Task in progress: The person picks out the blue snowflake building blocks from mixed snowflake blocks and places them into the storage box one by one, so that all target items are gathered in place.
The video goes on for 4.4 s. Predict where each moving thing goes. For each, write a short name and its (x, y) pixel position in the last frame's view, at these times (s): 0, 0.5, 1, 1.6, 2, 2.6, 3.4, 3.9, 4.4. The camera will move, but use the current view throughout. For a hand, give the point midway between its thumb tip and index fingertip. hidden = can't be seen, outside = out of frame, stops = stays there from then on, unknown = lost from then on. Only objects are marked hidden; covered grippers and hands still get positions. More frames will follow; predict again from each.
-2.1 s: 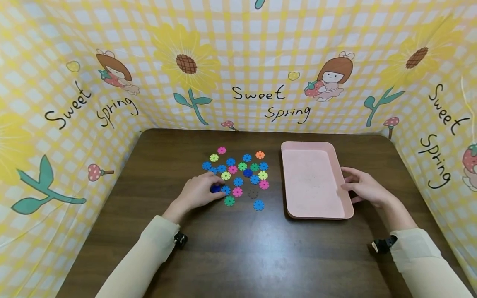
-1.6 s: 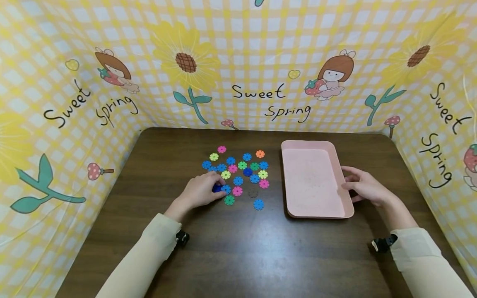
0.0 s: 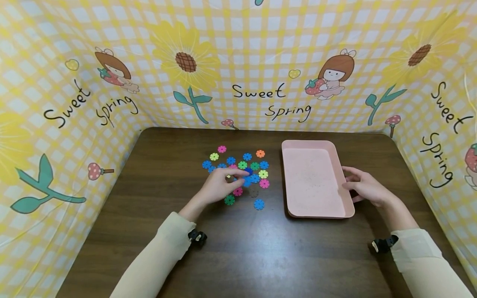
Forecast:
blue snowflake block: (247, 182) (275, 184) (298, 190) (303, 199) stops
left hand: (239, 178) (266, 179) (288, 186) (296, 195) (296, 193) (287, 193) (250, 181) (233, 177) (234, 179)

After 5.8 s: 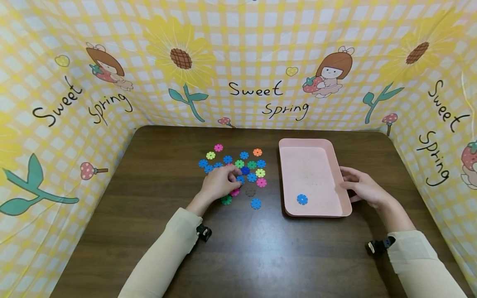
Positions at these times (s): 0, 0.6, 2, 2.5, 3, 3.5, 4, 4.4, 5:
blue snowflake block: (240, 179) (250, 176) (295, 184) (299, 188) stops
left hand: (234, 179) (241, 175) (288, 183) (293, 187) (293, 185) (290, 182) (270, 179) (242, 170) (203, 160)

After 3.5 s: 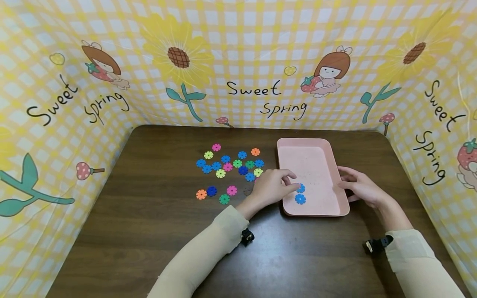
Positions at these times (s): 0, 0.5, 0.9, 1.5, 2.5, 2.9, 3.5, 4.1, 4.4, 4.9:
blue snowflake block: (200, 163) (200, 163) (200, 163) (200, 163) (200, 163) (200, 161) (209, 157) (240, 157) (260, 161) (288, 168)
left hand: (289, 181) (268, 179) (240, 170) (201, 160) (194, 161) (194, 160) (203, 157) (234, 157) (254, 159) (280, 166)

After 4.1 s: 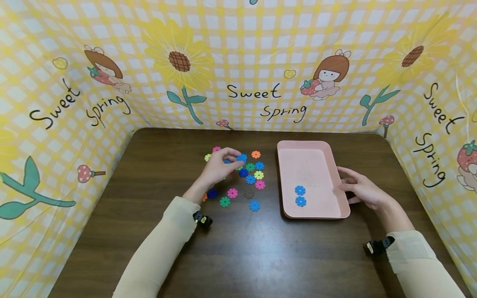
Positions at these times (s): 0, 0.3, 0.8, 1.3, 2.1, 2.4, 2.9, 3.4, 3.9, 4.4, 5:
blue snowflake block: (241, 159) (260, 163) (288, 170) (298, 176) (298, 180) stops
left hand: (234, 159) (254, 161) (281, 168) (290, 173) (290, 176) (290, 175) (276, 168) (242, 165) (207, 164) (201, 170) (201, 171)

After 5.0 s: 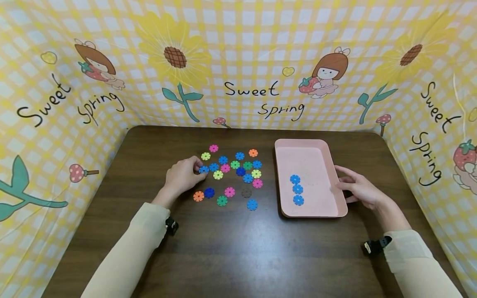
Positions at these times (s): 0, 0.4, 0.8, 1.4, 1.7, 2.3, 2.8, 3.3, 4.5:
blue snowflake block: (203, 170) (204, 168) (212, 163) (241, 157) (260, 158) (288, 166) (292, 169) stops
left hand: (197, 170) (199, 168) (206, 164) (235, 158) (253, 158) (280, 165) (285, 167) (286, 167) (263, 158)

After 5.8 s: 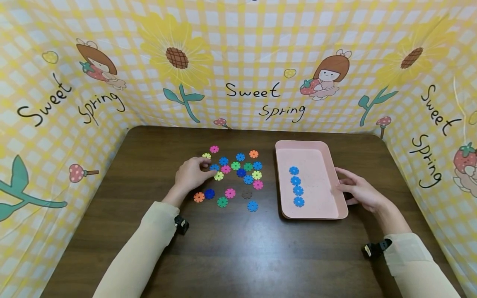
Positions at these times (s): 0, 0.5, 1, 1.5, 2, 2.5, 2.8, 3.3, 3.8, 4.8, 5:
blue snowflake block: (215, 167) (214, 168) (215, 167) (215, 166) (220, 160) (246, 152) (268, 151) (289, 156) (292, 159) stops
left hand: (207, 166) (209, 168) (209, 167) (209, 166) (214, 160) (240, 153) (261, 151) (281, 154) (284, 158) (279, 154) (266, 152)

